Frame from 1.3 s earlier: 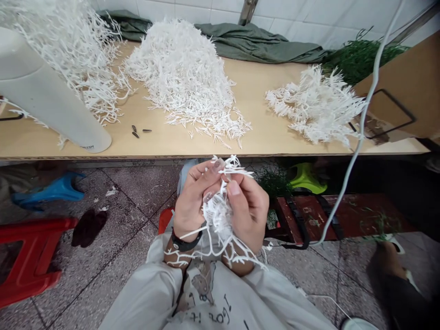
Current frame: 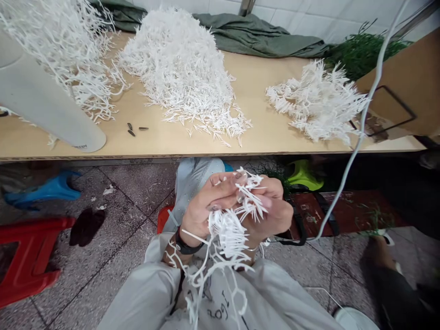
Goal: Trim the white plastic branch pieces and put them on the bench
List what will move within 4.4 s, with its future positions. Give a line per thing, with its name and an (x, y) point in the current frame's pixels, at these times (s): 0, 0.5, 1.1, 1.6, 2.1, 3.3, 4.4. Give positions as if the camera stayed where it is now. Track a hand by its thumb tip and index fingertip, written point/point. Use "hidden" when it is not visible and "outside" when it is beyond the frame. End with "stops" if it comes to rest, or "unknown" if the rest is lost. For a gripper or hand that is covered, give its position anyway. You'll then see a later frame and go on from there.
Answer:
white plastic branch piece: (227, 229) (228, 233) (226, 215) (223, 216) (233, 239) (218, 199) (216, 216)
left hand: (241, 173)/(243, 192) (239, 168)/(228, 201) (222, 159)/(225, 183) (231, 163)/(230, 182) (230, 171)/(223, 191) (225, 158)/(223, 165) (243, 175)/(222, 193)
right hand: (260, 198)/(253, 213) (299, 181)/(272, 207) (265, 174)/(260, 181) (224, 185)/(226, 195) (282, 176)/(277, 205) (232, 155)/(238, 151) (252, 179)/(248, 205)

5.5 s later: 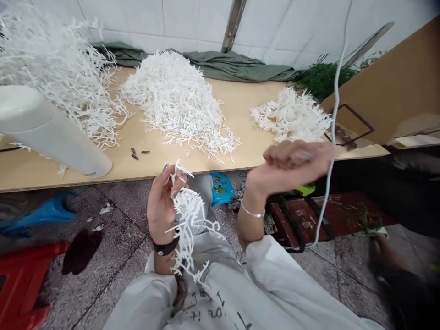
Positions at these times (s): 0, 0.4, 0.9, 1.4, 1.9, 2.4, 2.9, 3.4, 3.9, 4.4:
white plastic branch piece: (188, 213) (186, 202) (202, 199) (204, 220) (187, 208) (206, 206) (219, 195) (221, 196) (212, 196) (217, 188)
left hand: (170, 166)/(175, 178) (158, 166)/(173, 167) (188, 171)/(201, 187) (203, 184)/(206, 202) (171, 156)/(182, 177) (196, 169)/(203, 159) (216, 195)/(207, 169) (205, 181)/(205, 174) (202, 178)/(195, 176) (186, 182)/(204, 190)
right hand: (328, 143)/(292, 156) (210, 133)/(212, 124) (215, 173)/(210, 158) (217, 197)/(216, 213) (287, 150)/(265, 165) (213, 184)/(208, 188) (229, 182)/(224, 186) (237, 183)/(228, 188) (221, 187)/(215, 188) (214, 197)/(212, 202)

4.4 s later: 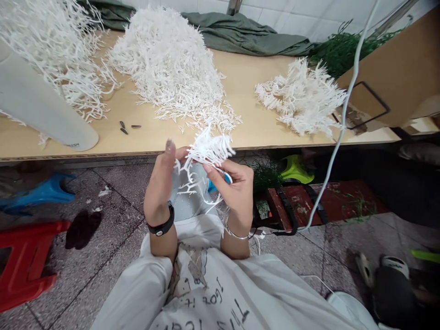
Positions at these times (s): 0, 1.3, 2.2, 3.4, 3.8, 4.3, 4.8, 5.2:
white plastic branch piece: (208, 158) (210, 165) (208, 160) (217, 170) (204, 176) (201, 157) (201, 150) (222, 173)
left hand: (172, 147)/(194, 161) (206, 162)/(193, 181) (219, 162)/(209, 173) (219, 164)/(208, 187) (189, 157)/(191, 185) (195, 145)/(201, 166) (200, 137)/(202, 153) (225, 165)/(213, 190)
right hand: (205, 168)/(203, 174) (229, 157)/(227, 174) (222, 149)/(217, 168) unknown

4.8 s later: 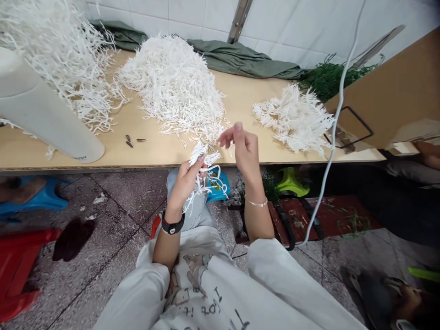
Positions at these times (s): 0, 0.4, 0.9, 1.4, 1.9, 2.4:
white plastic branch piece: (203, 167) (224, 193) (232, 211) (218, 204) (217, 185) (208, 169)
left hand: (203, 155)/(205, 170) (228, 186)/(216, 209) (226, 207)/(215, 230) (215, 192)/(204, 213) (218, 177)/(220, 195) (211, 169)/(215, 148)
right hand: (232, 127)/(220, 145) (240, 172)/(239, 195) (282, 177)/(256, 204) (293, 165)/(254, 187) (231, 115)/(229, 120) (238, 138)/(231, 155)

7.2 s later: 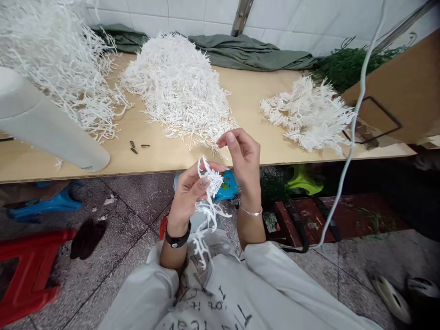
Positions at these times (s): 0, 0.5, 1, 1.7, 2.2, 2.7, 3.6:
white plastic branch piece: (208, 192) (206, 197) (212, 208) (210, 248) (189, 259) (194, 245) (187, 209)
left hand: (203, 176)/(220, 171) (201, 188)/(202, 163) (205, 188)/(201, 187) (231, 245)/(211, 257) (171, 198)/(183, 221) (180, 178)/(187, 206) (166, 153)/(180, 169)
right hand: (229, 136)/(220, 143) (212, 196)/(203, 168) (216, 199)/(222, 215) (231, 236)/(245, 250) (249, 214)/(239, 225) (297, 181)/(274, 201) (233, 138)/(238, 125)

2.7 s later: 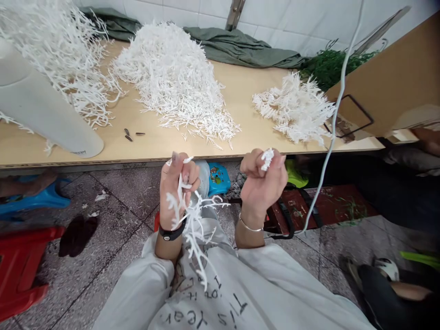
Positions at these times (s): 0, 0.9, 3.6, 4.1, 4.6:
white plastic branch piece: (192, 213) (184, 190) hidden hidden hidden
left hand: (178, 151)/(184, 181) (163, 137)/(177, 151) unknown
right hand: (283, 152)/(263, 175) (227, 127)/(232, 115) unknown

